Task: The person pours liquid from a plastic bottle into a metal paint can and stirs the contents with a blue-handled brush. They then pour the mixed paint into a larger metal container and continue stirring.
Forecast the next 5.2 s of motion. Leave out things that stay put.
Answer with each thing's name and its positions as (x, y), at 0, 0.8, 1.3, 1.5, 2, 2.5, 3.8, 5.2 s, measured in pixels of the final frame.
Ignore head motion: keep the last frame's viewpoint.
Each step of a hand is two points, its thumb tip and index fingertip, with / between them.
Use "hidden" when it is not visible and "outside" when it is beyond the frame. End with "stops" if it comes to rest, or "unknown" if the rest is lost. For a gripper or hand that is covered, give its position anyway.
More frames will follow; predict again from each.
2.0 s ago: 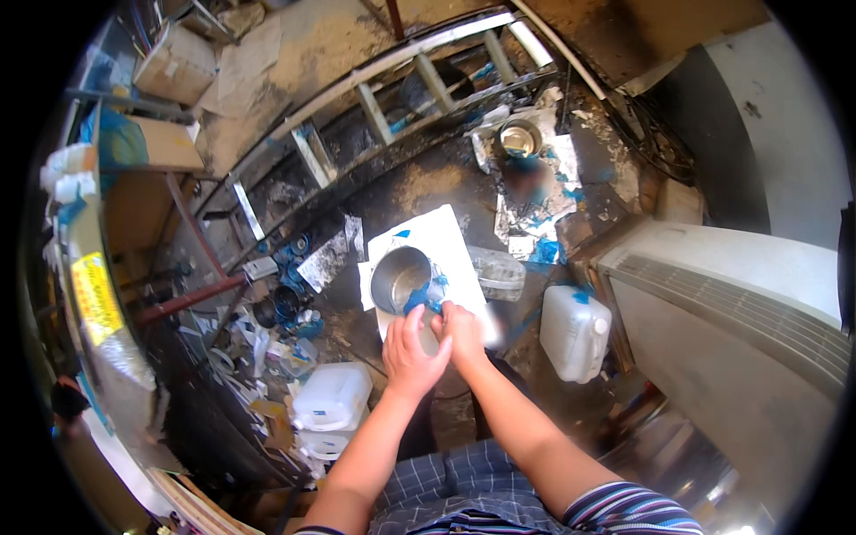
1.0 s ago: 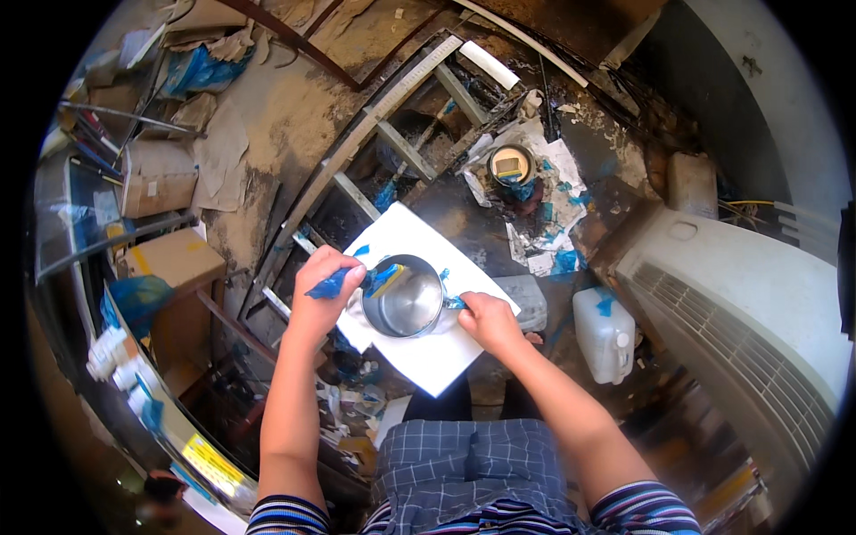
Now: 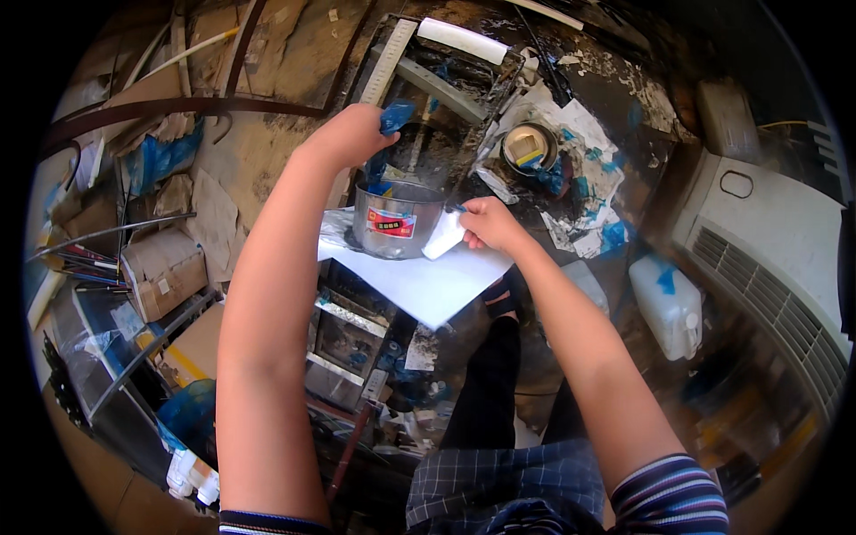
metal pot with red label: (397, 221) (391, 193) (386, 189) (386, 191) (372, 214) (372, 216) (382, 220) (379, 219)
white paper sheet: (421, 277) (413, 242) (411, 247) (408, 255) (393, 290) stops
blue-handled brush with yellow band: (381, 150) (407, 105) (419, 93) (410, 91) (386, 124) (386, 129) (386, 118) (377, 142)
left hand: (395, 139)/(376, 139) (413, 111)/(393, 106) (421, 104)/(402, 95) (424, 98)/(403, 90) (413, 101)/(387, 99) (409, 103)/(385, 106) (378, 105)/(392, 97) (375, 140)/(388, 130)
right hand: (461, 220)/(457, 227) (451, 210)/(453, 219) (451, 214)/(449, 223) (454, 216)/(447, 223) (445, 225)/(439, 229) (444, 230)/(437, 235) stops

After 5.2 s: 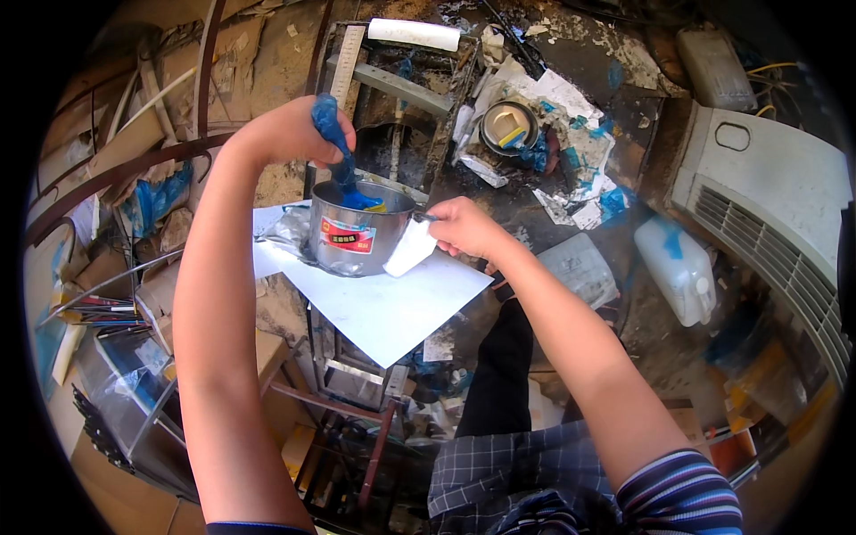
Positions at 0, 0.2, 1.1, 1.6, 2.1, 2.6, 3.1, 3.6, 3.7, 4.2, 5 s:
metal pot with red label: (360, 230) (356, 231) (361, 253) (470, 356) (489, 356) (484, 337) stops
white paper sheet: (379, 294) (373, 298) (398, 314) (517, 374) (519, 366) (478, 325) stops
blue-handled brush with yellow band: (341, 158) (344, 152) (311, 232) (440, 401) (472, 382) (474, 356) stops
clear plastic jug: (579, 272) (579, 272) (579, 272) (579, 272) (579, 272) (579, 272) (575, 267) (613, 333) (621, 333) (624, 272) (615, 268)
white screw cap: hidden hidden hidden hidden (551, 348) (551, 348) (562, 313) (590, 393) (596, 396) (599, 346) (590, 323)
left hand: (335, 158)/(346, 145) (334, 143)/(345, 131) (286, 238)/(285, 220) (501, 438)/(488, 433) (629, 420)/(622, 418) (619, 428)/(615, 427) (605, 420)/(600, 418) (580, 375)/(575, 352) (584, 375)/(586, 353) (592, 313)/(591, 339) (583, 297)/(582, 330)
right hand: (430, 234)/(424, 239) (427, 234)/(420, 238) (443, 270)/(438, 259) (538, 361)/(538, 354) (525, 353)/(527, 348) (536, 364)/(540, 356) (595, 295)/(596, 283) (611, 368)/(611, 344) (616, 374)/(617, 348) (634, 333)/(637, 305) (626, 327)/(628, 298)

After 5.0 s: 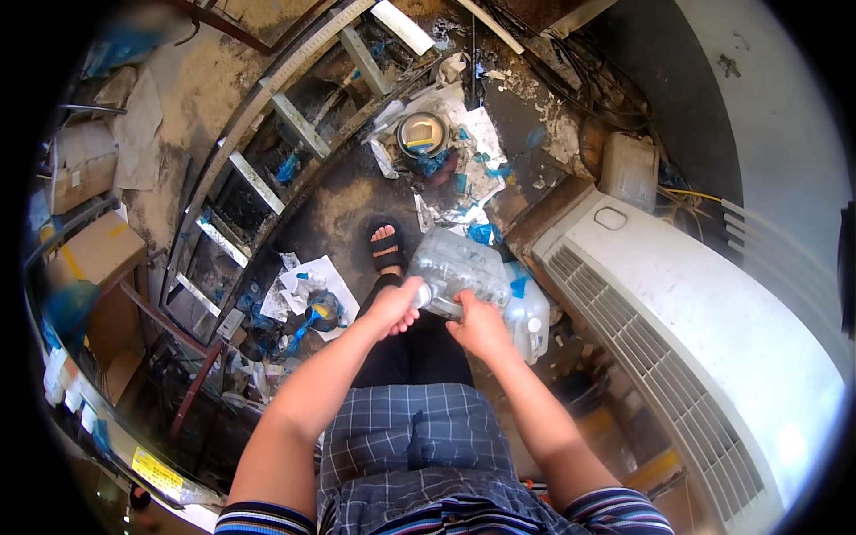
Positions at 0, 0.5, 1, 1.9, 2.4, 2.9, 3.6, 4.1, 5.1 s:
clear plastic jug: (459, 272) (463, 272) (474, 273) (482, 211) (486, 196) (486, 194) (486, 196) (484, 194) (474, 194)
white screw cap: (420, 294) (428, 301) (449, 287) (393, 342) (400, 348) (397, 343) (394, 340) (392, 339) (409, 203)
left hand: (422, 284)/(412, 314) (427, 310)/(422, 288) (430, 304)/(437, 281) (409, 355)/(392, 355) (419, 366)/(404, 362) (418, 363)/(403, 359) (414, 361)/(400, 357) (412, 360)/(398, 356) (425, 233)/(415, 227)
right hand: (453, 324)/(462, 300) (453, 327)/(461, 302) (457, 323)/(468, 294) (471, 213)/(472, 185) (475, 169)/(466, 154) (475, 162)/(470, 152) (475, 165)/(470, 155) (473, 162)/(468, 154) (478, 217)/(472, 181)

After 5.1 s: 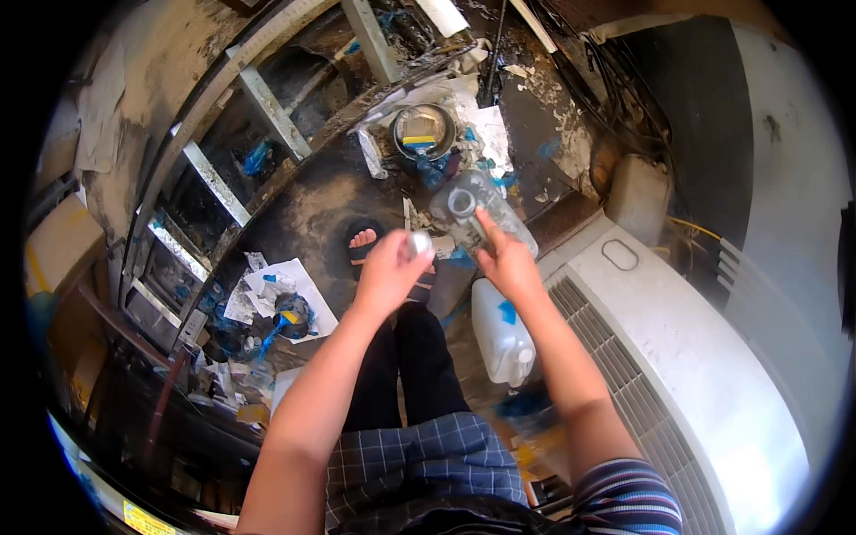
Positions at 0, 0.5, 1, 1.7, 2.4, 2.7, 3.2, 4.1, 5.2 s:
clear plastic jug: (484, 217) (475, 250) (470, 277) (489, 264) (489, 265) (491, 263) (492, 265) (517, 242) (546, 215)
white screw cap: (419, 245) (443, 260) (440, 296) (464, 274) (467, 271) (476, 269) (482, 280) (544, 220) (578, 222)
left hand: (426, 265)/(411, 253) (433, 275)/(420, 249) (415, 300)/(422, 272) (448, 280)/(442, 258) (449, 278)/(447, 253) (460, 271)/(458, 251) (458, 288)/(457, 269) (477, 307)/(482, 281) (471, 323)/(461, 325)
right hand: (487, 248)/(487, 204) (459, 303)/(466, 250) (454, 327)/(476, 270) (477, 306)/(506, 254) (475, 306)/(504, 258) (474, 302)/(507, 257) (478, 310)/(507, 262) (536, 262)/(557, 241) (430, 166)/(450, 155)

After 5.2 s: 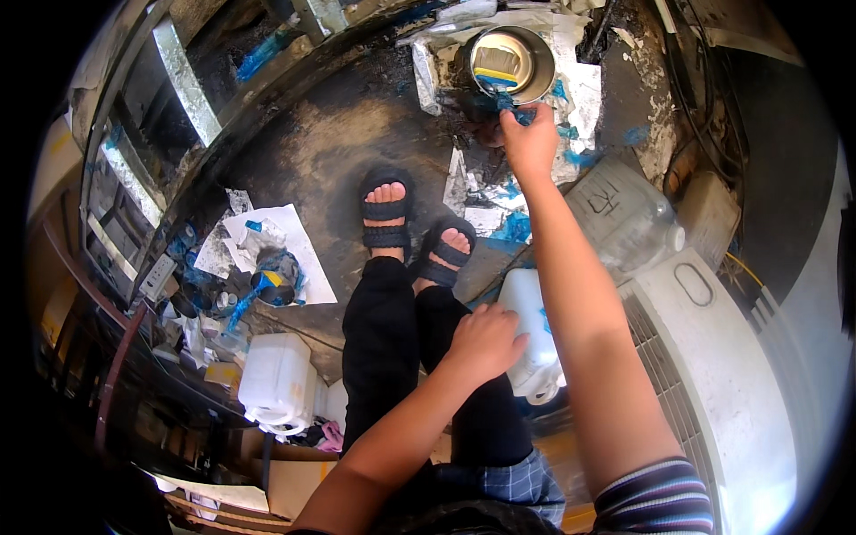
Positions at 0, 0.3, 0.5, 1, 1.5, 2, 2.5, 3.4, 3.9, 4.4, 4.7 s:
blue-handled brush with yellow band: (499, 86) (503, 87) (496, 86) (537, 64) (520, 71) (501, 66) (523, 61) (525, 63) (525, 60) (517, 55) (506, 69)
left hand: (521, 337)/(505, 337) (519, 325)/(508, 320) (518, 316)/(508, 311) (526, 316)/(507, 319) (526, 315)/(506, 316) stops
right hand: (503, 114)/(530, 106) (507, 110)/(527, 116) (510, 102)/(533, 106) (549, 79)/(559, 63) (534, 94)/(526, 71) (512, 94)/(511, 69) (527, 83)/(541, 70) (529, 89)/(531, 64) (531, 84)/(531, 59) (524, 79)/(522, 55) (520, 93)/(513, 66)

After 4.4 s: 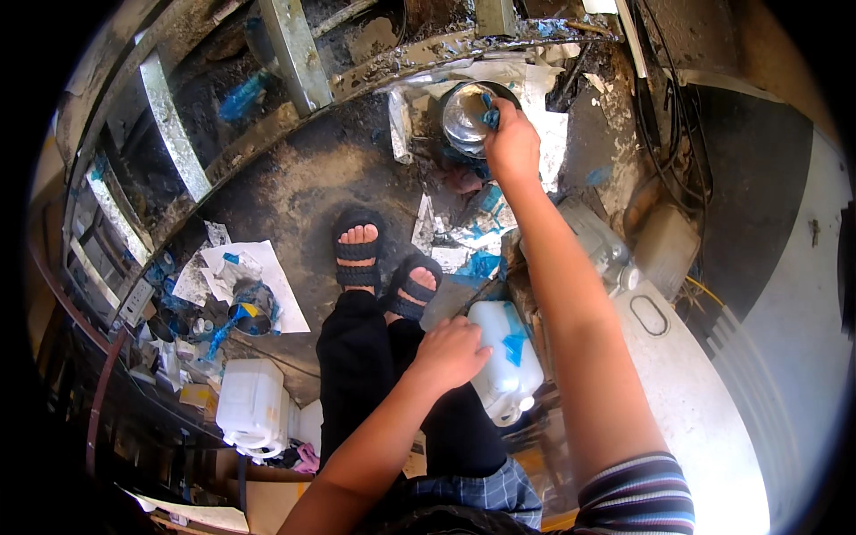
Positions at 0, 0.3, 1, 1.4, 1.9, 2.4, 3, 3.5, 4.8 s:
blue-handled brush with yellow band: (488, 111) (476, 125) (481, 115) (483, 119) (480, 125) (492, 112) (489, 111) (480, 118) (477, 128)
right hand: (493, 130)/(493, 106) (488, 143)/(483, 116) (491, 130)/(488, 101) (490, 133)/(489, 104) (492, 141)/(489, 115) (499, 129)/(498, 106) (495, 128)/(498, 104) (485, 132)/(490, 108) (493, 153)/(485, 122)

